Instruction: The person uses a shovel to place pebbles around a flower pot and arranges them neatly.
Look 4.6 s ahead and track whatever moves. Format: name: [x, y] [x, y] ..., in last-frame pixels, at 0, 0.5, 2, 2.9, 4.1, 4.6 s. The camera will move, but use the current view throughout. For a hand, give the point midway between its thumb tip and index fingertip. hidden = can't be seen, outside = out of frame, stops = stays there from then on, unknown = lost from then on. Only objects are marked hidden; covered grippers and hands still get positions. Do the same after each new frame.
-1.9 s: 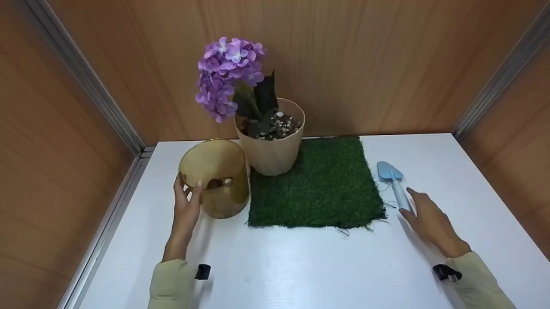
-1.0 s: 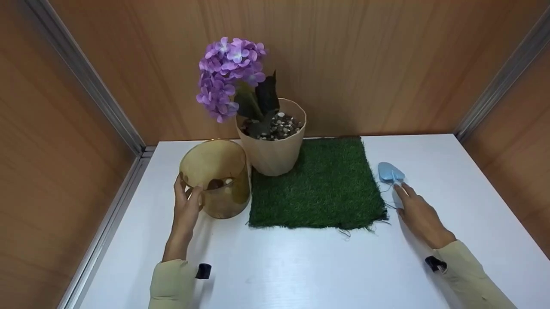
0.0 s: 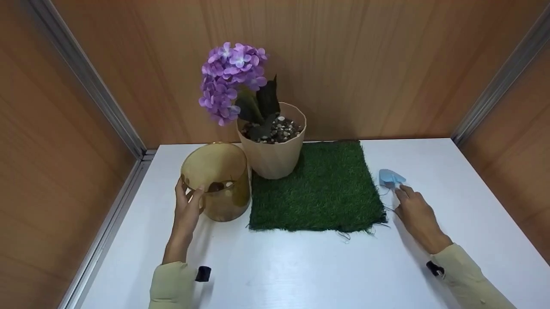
translucent amber container: [217, 183] [217, 183] [215, 187] [213, 191] [212, 197] [212, 200]
small light blue shovel: [396, 183] [401, 183] [407, 184] hidden [409, 196] [409, 196]
right hand: [393, 198] [399, 198] [419, 186] unknown

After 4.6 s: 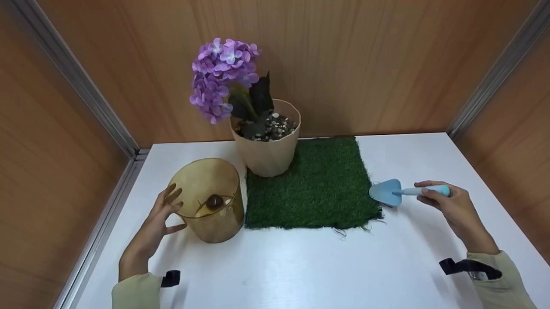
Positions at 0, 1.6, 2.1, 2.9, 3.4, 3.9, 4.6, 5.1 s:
translucent amber container: [206, 200] hidden [215, 228] [227, 234] [237, 235] [249, 236] [267, 238] [278, 240]
large olive-brown pebble: hidden hidden [214, 245] [224, 250] [232, 251] [242, 252] [255, 253] [265, 255]

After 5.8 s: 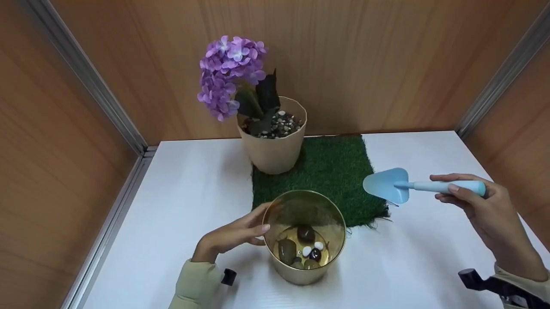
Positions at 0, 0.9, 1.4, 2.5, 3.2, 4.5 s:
translucent amber container: [304, 237] [312, 237] [317, 236] stops
small light blue shovel: [415, 186] [372, 198] [340, 207] [321, 225] [320, 226] [319, 233]
large olive-brown pebble: [287, 251] [292, 251] [296, 250] stops
left hand: [271, 213] [278, 213] [282, 212] stops
right hand: [440, 183] [397, 190] [355, 199] [316, 226] stops

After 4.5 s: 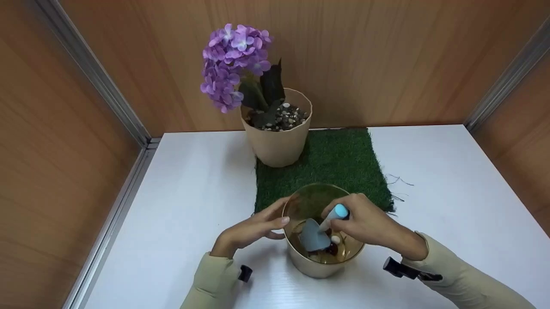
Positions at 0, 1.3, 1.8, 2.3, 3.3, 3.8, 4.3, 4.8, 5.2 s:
right hand: [321, 220] [314, 221] [313, 219] [311, 224] [326, 217] [326, 218] [331, 215] [336, 208] [341, 208]

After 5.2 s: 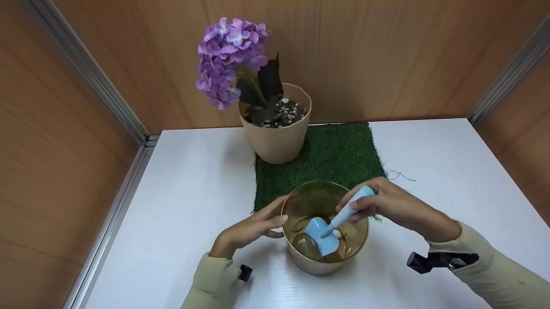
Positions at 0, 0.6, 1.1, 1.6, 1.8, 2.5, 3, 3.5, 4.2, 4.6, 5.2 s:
small light blue shovel: [333, 226] [336, 226] [339, 226] [341, 225] [342, 223] [356, 198] [363, 176] [366, 156] [353, 151] [346, 151] [341, 151]
large olive-brown pebble: [306, 246] [306, 245] [308, 245] [308, 244] [310, 241] [321, 211] [327, 185] [331, 160] [325, 149] [320, 147] [317, 146]
right hand: [341, 206] [346, 206] [352, 206] [356, 204] [358, 202] [375, 179] [387, 160] [389, 142] [370, 141] [359, 143] [350, 145]

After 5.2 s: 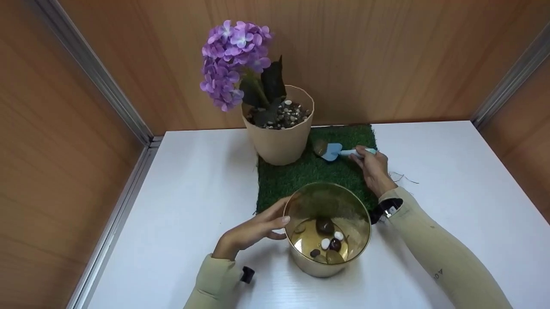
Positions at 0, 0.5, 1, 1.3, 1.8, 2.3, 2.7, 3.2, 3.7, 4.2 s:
small light blue shovel: [344, 153] [343, 148] [355, 145] [364, 146] [367, 159] [361, 171] [345, 192] [326, 213] [319, 221] [320, 225]
right hand: [352, 147] [349, 144] [367, 141] [384, 141] [393, 148] [387, 159] [361, 180] [324, 215] [313, 227] [316, 227]

